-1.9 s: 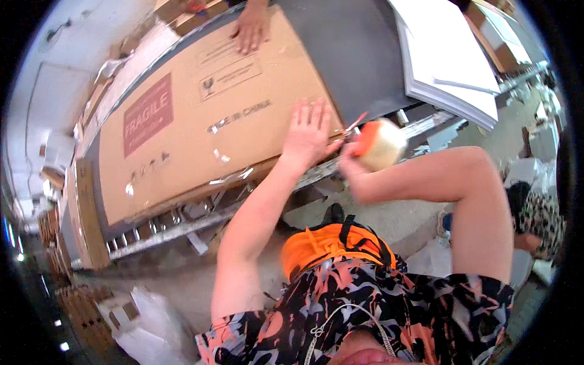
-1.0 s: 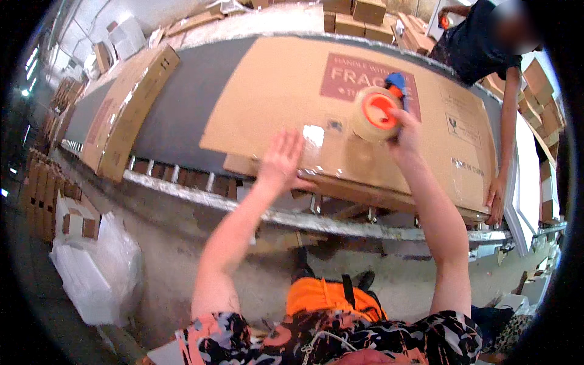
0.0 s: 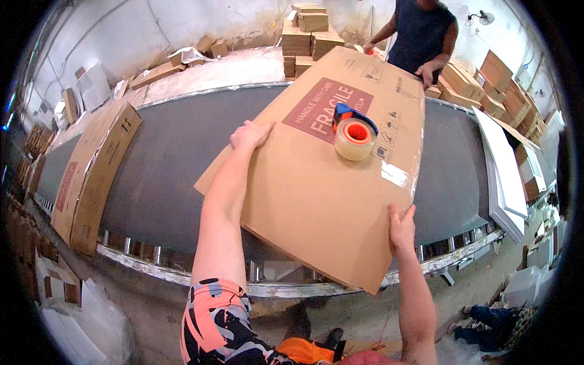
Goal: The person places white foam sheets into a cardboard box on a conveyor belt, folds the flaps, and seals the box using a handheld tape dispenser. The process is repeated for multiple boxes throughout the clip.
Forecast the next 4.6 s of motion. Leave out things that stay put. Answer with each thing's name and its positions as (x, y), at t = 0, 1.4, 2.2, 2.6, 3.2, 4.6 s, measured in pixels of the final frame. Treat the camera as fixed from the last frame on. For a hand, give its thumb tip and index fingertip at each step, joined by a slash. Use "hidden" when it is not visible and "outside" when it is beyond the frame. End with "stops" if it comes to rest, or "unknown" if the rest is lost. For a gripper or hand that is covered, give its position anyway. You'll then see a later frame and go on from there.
large cardboard box with red FRAGILE label: (333, 160) (348, 196) (352, 196) (335, 183) (347, 171) (328, 197)
left hand: (273, 123)/(246, 126) (333, 322)/(324, 283) (352, 282)/(366, 251) (353, 281)/(363, 252) (365, 286)/(383, 252) (350, 283)/(380, 262)
right hand: (392, 205)/(413, 207) (402, 308)/(412, 272) (389, 281)/(408, 260) (400, 291)/(400, 287) (427, 254)/(422, 250) (396, 255)/(413, 236)

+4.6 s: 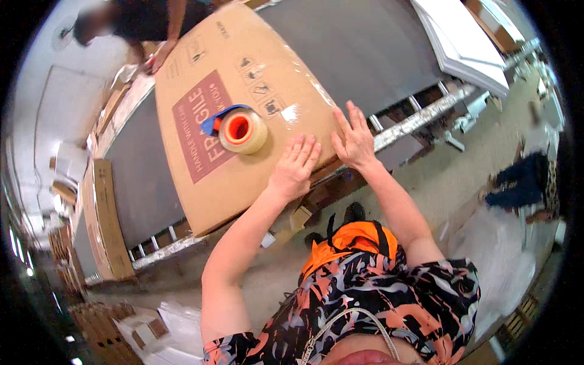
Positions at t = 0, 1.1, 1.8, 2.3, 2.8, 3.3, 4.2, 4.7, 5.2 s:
large cardboard box with red FRAGILE label: (237, 114) (237, 115) (231, 127) (211, 133) (215, 134) (225, 125) (232, 120) (210, 150) (185, 178)
orange and blue tape dispenser: (238, 129) (342, 159) (335, 207) (191, 201) (284, 204) (353, 203) (278, 219) (214, 245) (174, 245)
left hand: (305, 174)/(318, 145) (312, 170)/(308, 128) (302, 183)/(309, 141) (223, 221)/(192, 186) (219, 225)/(234, 217) (205, 231)/(219, 227) (332, 190)/(344, 189) (256, 201)/(264, 197) (195, 238)/(204, 240)
right hand: (334, 133)/(341, 108) (331, 148)/(341, 135) (331, 213)/(336, 200) (189, 197)/(193, 179) (231, 245)/(236, 236) (360, 208)/(362, 178) (285, 217)/(296, 198) (217, 247)/(231, 228) (173, 247)/(181, 239)

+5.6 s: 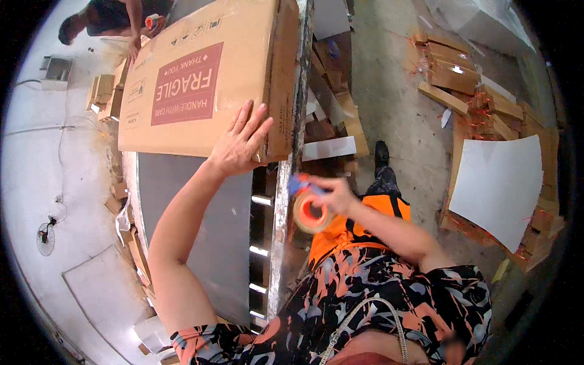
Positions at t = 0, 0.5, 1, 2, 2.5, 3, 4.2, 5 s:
large cardboard box with red FRAGILE label: (214, 78) (215, 77) (222, 75) (214, 56) (228, 4) outside (174, 79) (179, 125)
orange and blue tape dispenser: (310, 206) (268, 196) (321, 145) (402, 87) (338, 6) (330, 2) (321, 96) (397, 33)
left hand: (265, 164)/(270, 118) (277, 169)/(267, 115) (273, 164)/(270, 118) (287, 93)/(289, 78) (299, 13)/outside (297, 22)/(274, 18) (295, 39)/(283, 38) (286, 59)/(270, 60)
right hand: (313, 202)/(303, 179) (265, 194)/(269, 183) (322, 147)/(313, 128) (404, 98)/(398, 78) (341, 20)/(324, 17) (330, 20)/(310, 30) (332, 101)/(313, 109) (403, 34)/(393, 25)

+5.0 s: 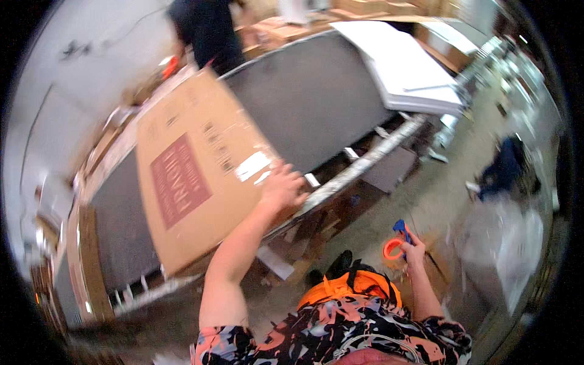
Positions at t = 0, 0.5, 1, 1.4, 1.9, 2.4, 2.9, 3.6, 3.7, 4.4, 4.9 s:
large cardboard box with red FRAGILE label: (201, 173) (217, 166) (238, 114) stops
orange and blue tape dispenser: (396, 245) (420, 242) (463, 182) (480, 138) (448, 84) (438, 95) (434, 83) (430, 66) stops
stack of white foam sheets: (406, 68) (406, 68) (406, 68) (409, 71) (414, 61) (416, 57) (394, 69) (447, 56) stops
single white foam sheet: (406, 57) (406, 57) (406, 57) (408, 63) (409, 54) (408, 56) (372, 74) (413, 60) (421, 60) (463, 38) (463, 36)
left hand: (305, 197)/(298, 184) (289, 202)/(276, 196) (340, 139)/(317, 137) (370, 96)/(354, 102) (375, 104)/(362, 108) (366, 147)/(354, 149) (350, 154)/(324, 160) (395, 130)/(374, 123) (405, 131)/(385, 122) (437, 97)/(415, 86) (440, 99)/(424, 90)
right hand: (401, 247)/(404, 233) (423, 243)/(429, 239) (458, 194)/(456, 190) (480, 152)/(477, 147) (449, 92)/(446, 91) (436, 104)/(424, 96) (432, 89)/(424, 85) (425, 78)/(420, 79) (436, 80)/(428, 80) (487, 93)/(484, 82) (486, 66)/(488, 65)

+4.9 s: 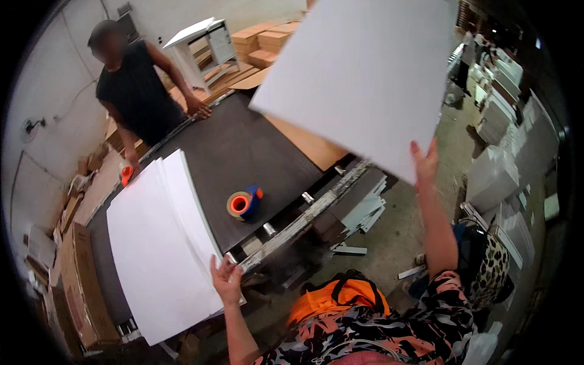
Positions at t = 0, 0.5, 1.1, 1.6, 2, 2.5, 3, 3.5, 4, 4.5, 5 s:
orange and blue tape dispenser: (243, 203) (243, 203) (243, 203) (243, 203) (243, 203) (229, 215) (260, 205) (276, 194) (268, 204) stops
stack of white foam sheets: (164, 251) (164, 251) (159, 252) (153, 250) (142, 240) stops
single white foam sheet: (365, 78) (362, 64) (346, 82) (342, 83) (347, 90) stops
left hand: (239, 268)/(214, 256) (223, 337)/(222, 344) (195, 309)/(203, 308) (185, 303)/(189, 302) (233, 254)/(217, 240) (230, 234)/(215, 221) (263, 222)/(254, 213) (289, 226)/(271, 210) outside (296, 345)/(292, 347) (231, 265)/(217, 255)
right hand: (412, 144)/(425, 132) (373, 91)/(394, 97) (372, 107)/(378, 116) (358, 117)/(362, 116) (327, 179)/(326, 167) (357, 261)/(356, 258) (348, 268)/(347, 263) (347, 247)/(345, 246) (307, 238)/(304, 237) (296, 278)/(292, 278) (335, 262)/(332, 260)

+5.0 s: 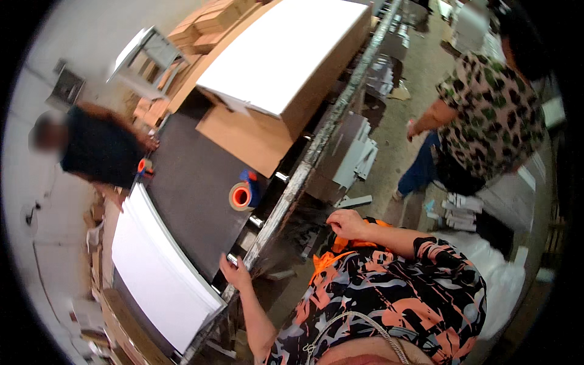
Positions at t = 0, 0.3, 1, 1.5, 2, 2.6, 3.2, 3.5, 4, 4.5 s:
orange and blue tape dispenser: (243, 193) (243, 193) (248, 203) (340, 132) (362, 77) (393, 22) (356, 21) (352, 14) stops
left hand: (240, 260)/(224, 255) (242, 221)/(225, 205) (247, 228)/(234, 222) (334, 177)/(324, 173) (342, 127)/(323, 112) (302, 115)/(286, 95) (297, 117)/(286, 96) (302, 128)/(288, 109) (307, 118)/(288, 100) (320, 108)/(297, 81)
right hand: (333, 224)/(329, 223) (364, 232)/(362, 228) (397, 194)/(395, 191) (356, 161)/(348, 133) (365, 101)/(355, 88) (396, 33)/(394, 31) (358, 24)/(363, 26) (358, 23)/(360, 17) (342, 39)/(330, 27) (343, 42)/(330, 30)

